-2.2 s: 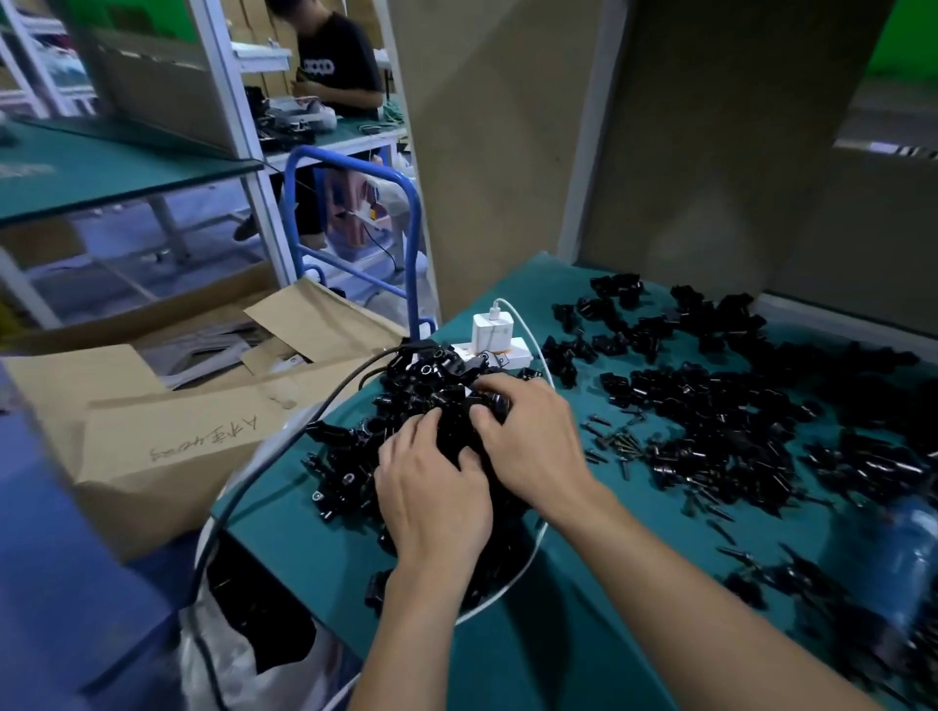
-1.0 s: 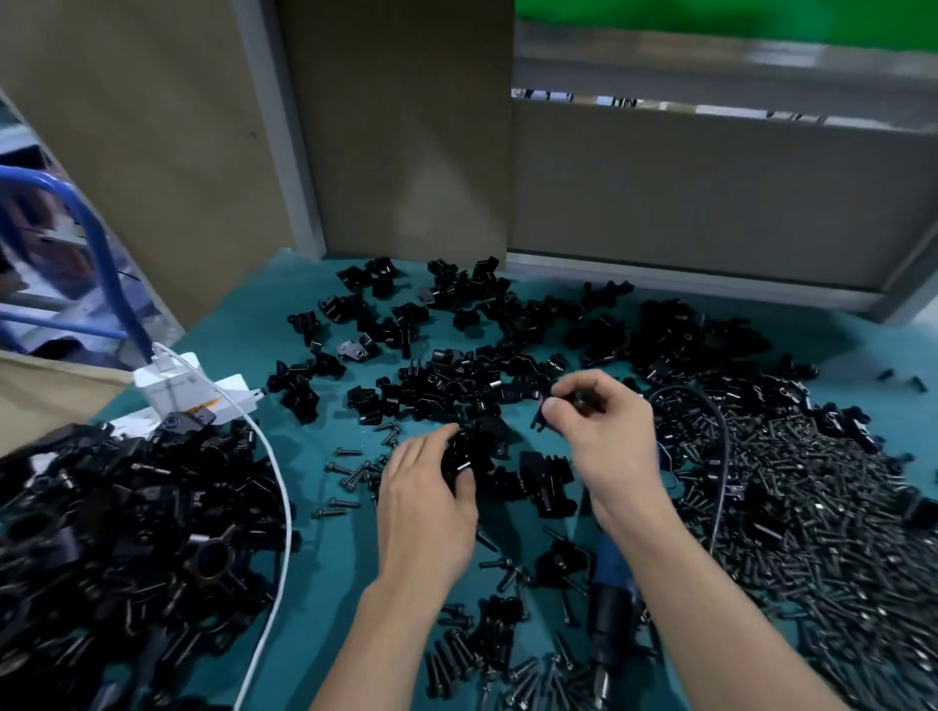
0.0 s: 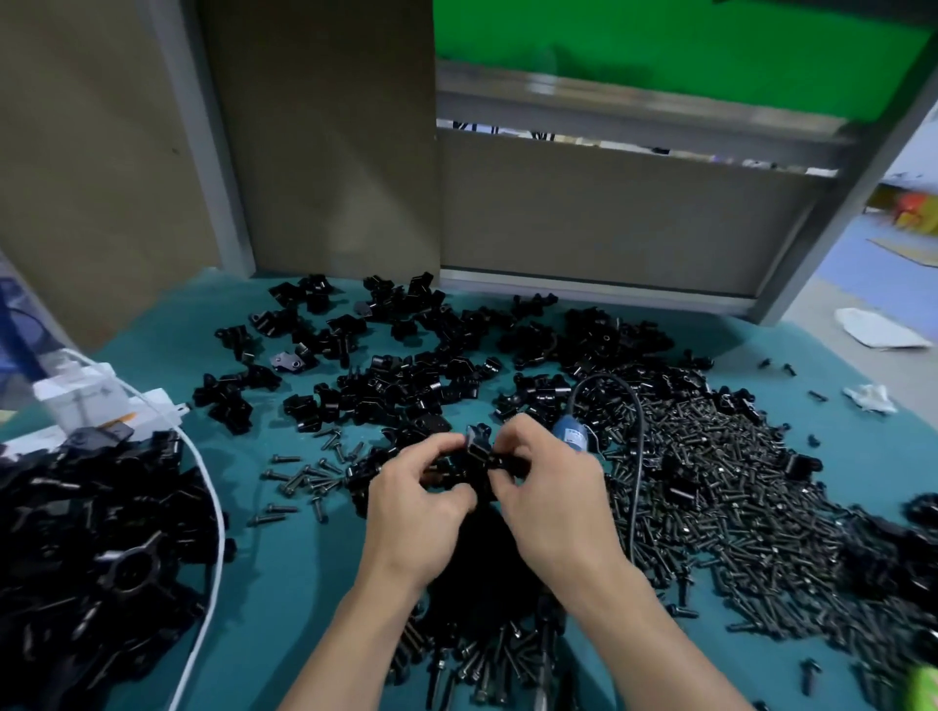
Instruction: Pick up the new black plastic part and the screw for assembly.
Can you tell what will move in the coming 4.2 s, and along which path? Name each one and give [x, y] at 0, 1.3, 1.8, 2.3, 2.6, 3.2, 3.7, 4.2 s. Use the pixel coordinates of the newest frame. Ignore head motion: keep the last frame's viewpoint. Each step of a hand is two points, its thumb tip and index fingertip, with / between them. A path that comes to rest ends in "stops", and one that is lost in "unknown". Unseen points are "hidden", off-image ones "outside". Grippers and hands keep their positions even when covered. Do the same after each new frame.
black plastic clamp body: [454, 463] [441, 451] [453, 445] [427, 433] [437, 440] [446, 440] [438, 441] [448, 437]
black plastic clamp piece: [495, 454] [522, 380] hidden hidden hidden hidden hidden hidden
black plastic clamp cap: hidden hidden hidden hidden [498, 429] [465, 432] [449, 426] [459, 430]
left hand: [466, 494]/[477, 439] [435, 450]/[437, 435] [451, 444]/[460, 422] [420, 427]/[427, 411] [427, 431]/[438, 417] [449, 455]/[474, 429] [444, 471]/[470, 439] [459, 454]/[466, 447]
right hand: [497, 468]/[496, 451] [506, 394]/[509, 376] [503, 391]/[499, 344] [513, 412]/[502, 425] [511, 432]/[495, 424] [478, 420]/[465, 424] [460, 448]/[452, 431] [465, 455]/[457, 432]

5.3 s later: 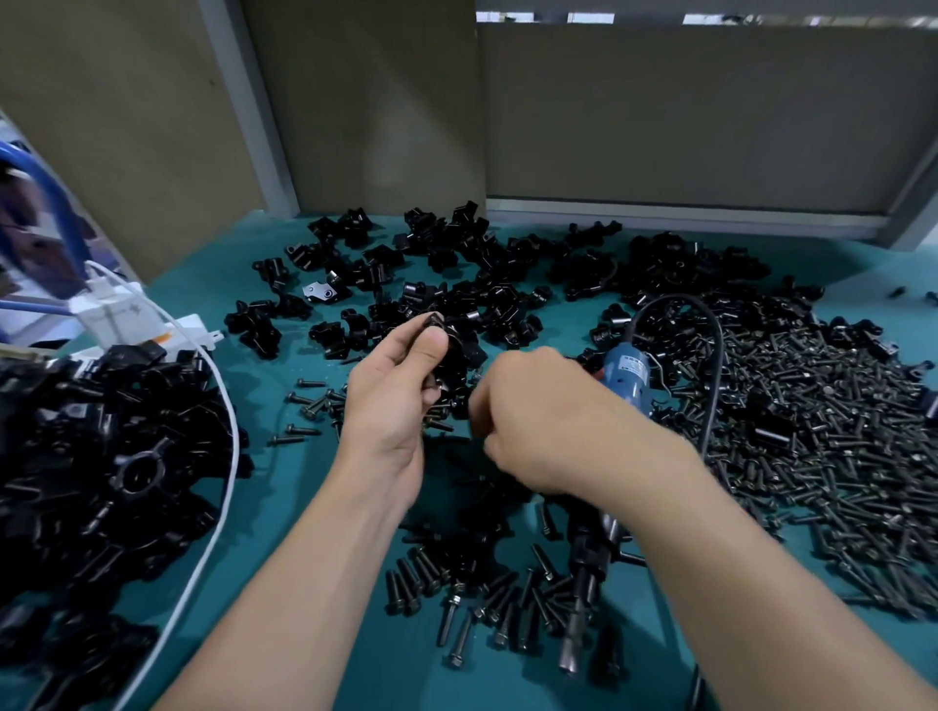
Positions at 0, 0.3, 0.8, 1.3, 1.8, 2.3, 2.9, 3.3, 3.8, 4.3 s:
black plastic clamp body: [447, 349] [450, 351] [461, 354] [463, 357] [483, 363] [484, 369] [489, 369] [484, 364] [474, 360] [468, 355]
black plastic clamp cap: [460, 352] [463, 353] [473, 356] [472, 359] [492, 365] [492, 365] [492, 365] [492, 365] [484, 360] [482, 346]
dark metal screw: hidden hidden hidden hidden [494, 329] [490, 344] [492, 349] [502, 340] [498, 346] [495, 352]
left hand: [440, 337]/[440, 320] [438, 337]/[436, 320] [456, 343]/[456, 326] [459, 343]/[453, 324] [477, 349]/[480, 327] [488, 356]/[492, 335] [503, 367]/[505, 333] [472, 345]/[478, 333] [468, 344]/[474, 333] [488, 356]/[478, 326]
right hand: [495, 430]/[483, 425] [497, 453]/[498, 444] [504, 455]/[499, 453] [481, 403]/[482, 408] [507, 311]/[514, 326] [498, 334]/[506, 343] [498, 333]/[504, 347] [515, 322]/[516, 336] [495, 373]/[482, 353] [487, 368]/[488, 377]

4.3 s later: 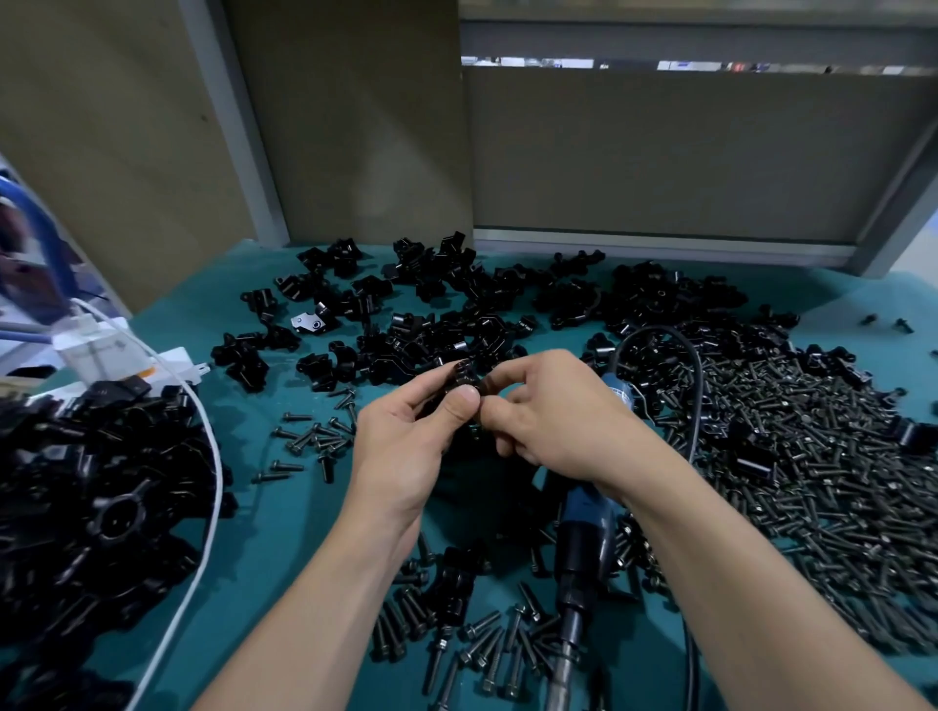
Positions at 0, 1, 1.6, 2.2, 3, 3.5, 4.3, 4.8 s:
black plastic clamp cap: [467, 381] [473, 386] [471, 383] [470, 388] [467, 388] [472, 395] stops
left hand: [474, 392]/[464, 360] [484, 396]/[466, 357] [487, 395]/[471, 345] [489, 402]/[474, 351] [479, 400]/[483, 365] [490, 405]/[503, 372] [483, 410]/[483, 377] [481, 415]/[480, 376]
right hand: [473, 403]/[474, 411] [487, 377]/[499, 383] [485, 373]/[501, 386] [486, 375]/[501, 395] [479, 362]/[497, 412] [485, 383]/[511, 432] [485, 378]/[498, 425] [486, 371]/[494, 422]

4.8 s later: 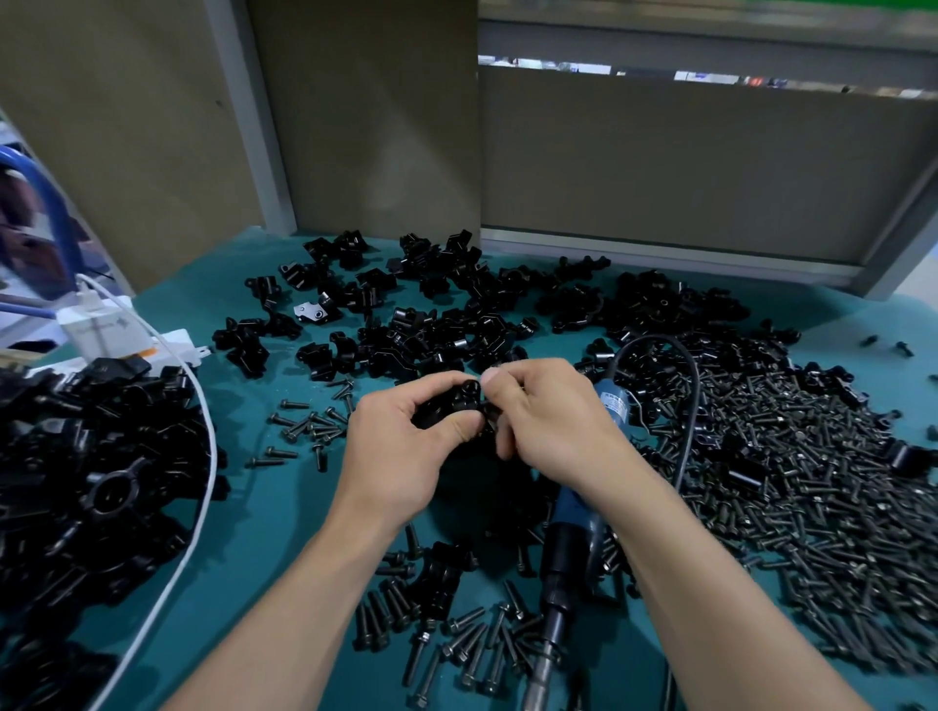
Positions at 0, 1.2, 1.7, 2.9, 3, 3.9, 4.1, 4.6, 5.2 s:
black plastic clamp cap: [466, 397] [456, 395] [458, 391] [462, 400] [465, 395] [460, 393] [461, 395] [461, 397] [445, 422]
dark metal screw: [482, 394] [472, 394] [476, 394] [476, 400] [478, 395] [475, 389] [475, 396] [476, 401] [458, 449]
left hand: [477, 412]/[478, 374] [471, 414]/[484, 376] [472, 409]/[476, 370] [475, 415]/[471, 377] [478, 413]/[478, 372] [467, 410]/[474, 366] [471, 415]/[480, 373] [472, 414]/[477, 374] [469, 417]/[459, 376]
right hand: [485, 369]/[490, 421] [473, 377]/[492, 431] [480, 388]/[483, 419] [481, 391]/[480, 415] [484, 386]/[485, 409] [480, 369]/[483, 422] [480, 384]/[494, 432] [479, 386]/[487, 425] [552, 440]/[612, 455]

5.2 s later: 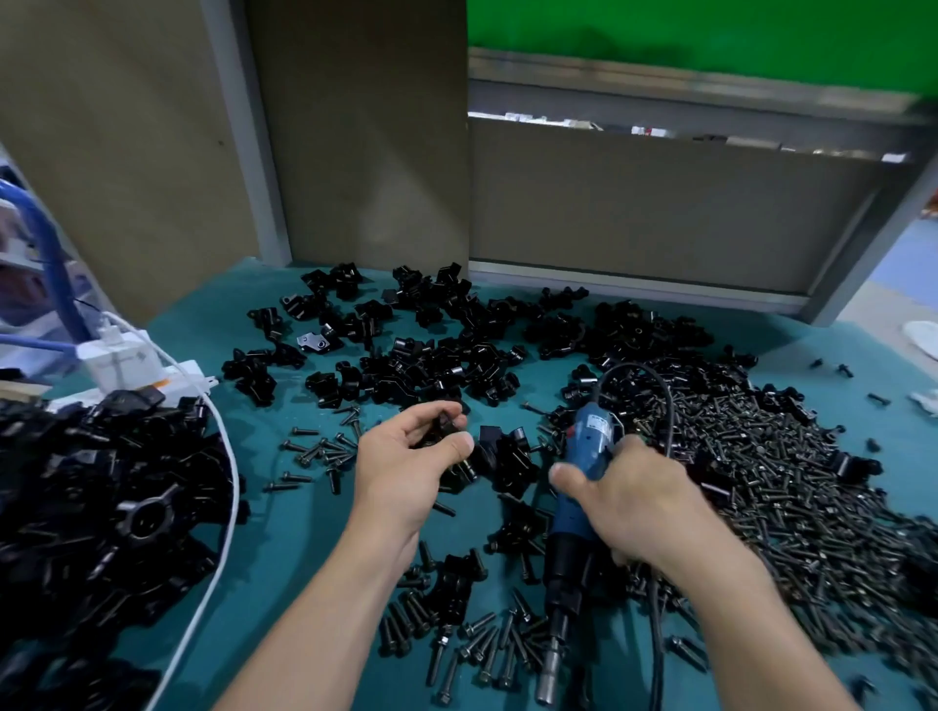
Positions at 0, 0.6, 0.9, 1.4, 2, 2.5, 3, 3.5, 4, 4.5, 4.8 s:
glossy black clamp piece: [509, 454] [508, 444] [508, 438] [505, 414] [514, 433] [511, 440] [513, 433] [510, 434] [510, 433] [507, 436] [516, 430]
left hand: [473, 440]/[465, 403] [447, 440]/[454, 417] [458, 455]/[470, 417] [497, 436]/[496, 402] [498, 447]/[508, 445] [489, 443]/[477, 492] [493, 427]/[503, 458] [494, 421]/[502, 465] [489, 416]/[495, 470] [479, 417]/[490, 485] [504, 415]/[513, 458]
right hand: [548, 459]/[601, 471] [492, 467]/[459, 453] [516, 438]/[493, 420] [508, 421]/[490, 436] [496, 479]/[490, 422] [502, 491]/[487, 428] [497, 478]/[492, 417] [499, 482]/[490, 414] [501, 482]/[491, 418] [500, 483]/[488, 417] [504, 473]/[496, 412]

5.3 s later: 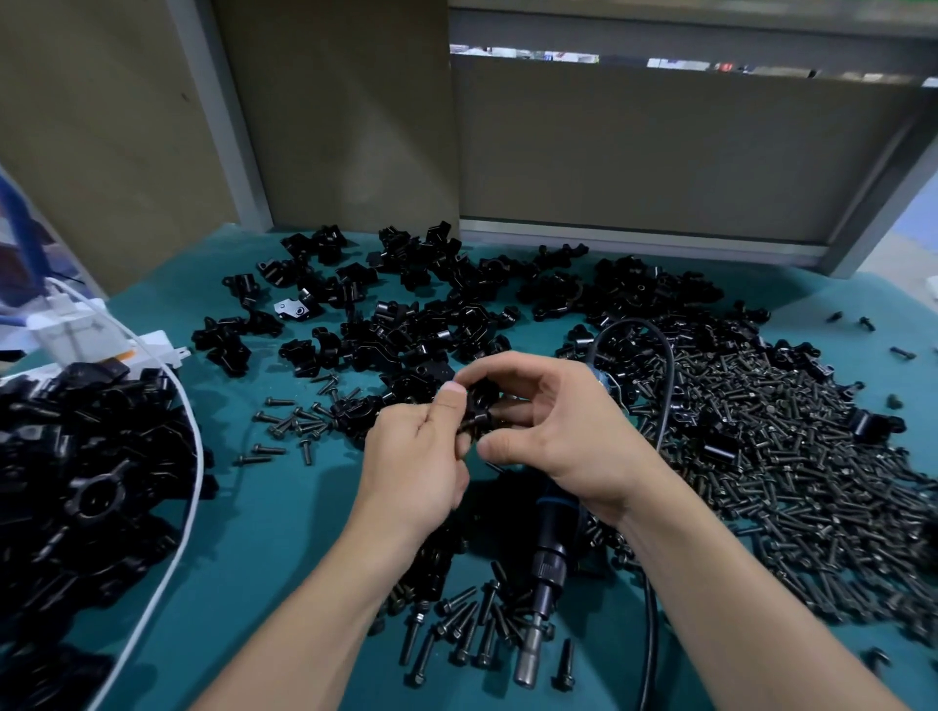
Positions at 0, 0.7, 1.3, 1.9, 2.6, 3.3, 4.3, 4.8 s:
glossy black clamp piece: [482, 406] [495, 403] [498, 401] [501, 405] [500, 409] [549, 372] [521, 373] [500, 383]
dark metal screw: [472, 422] [483, 417] [482, 417] [489, 418] [484, 423] [529, 372] [506, 371] hidden
black plastic clamp half: [434, 375] [434, 375] [434, 375] [434, 375] [434, 375] [434, 375] [424, 375] [456, 405]
left hand: [448, 376]/[471, 465] [468, 386]/[496, 455] [461, 378]/[476, 478] [471, 392]/[464, 471] [473, 389]/[472, 472] [505, 406]/[507, 428] [432, 400]/[419, 348] [435, 382]/[475, 375]
right hand: [483, 455]/[460, 387] [495, 450]/[473, 383] [494, 446]/[475, 377] [500, 451]/[479, 382] [500, 451]/[478, 384] [516, 408]/[526, 357] [507, 409]/[508, 353] [461, 422]/[489, 363]

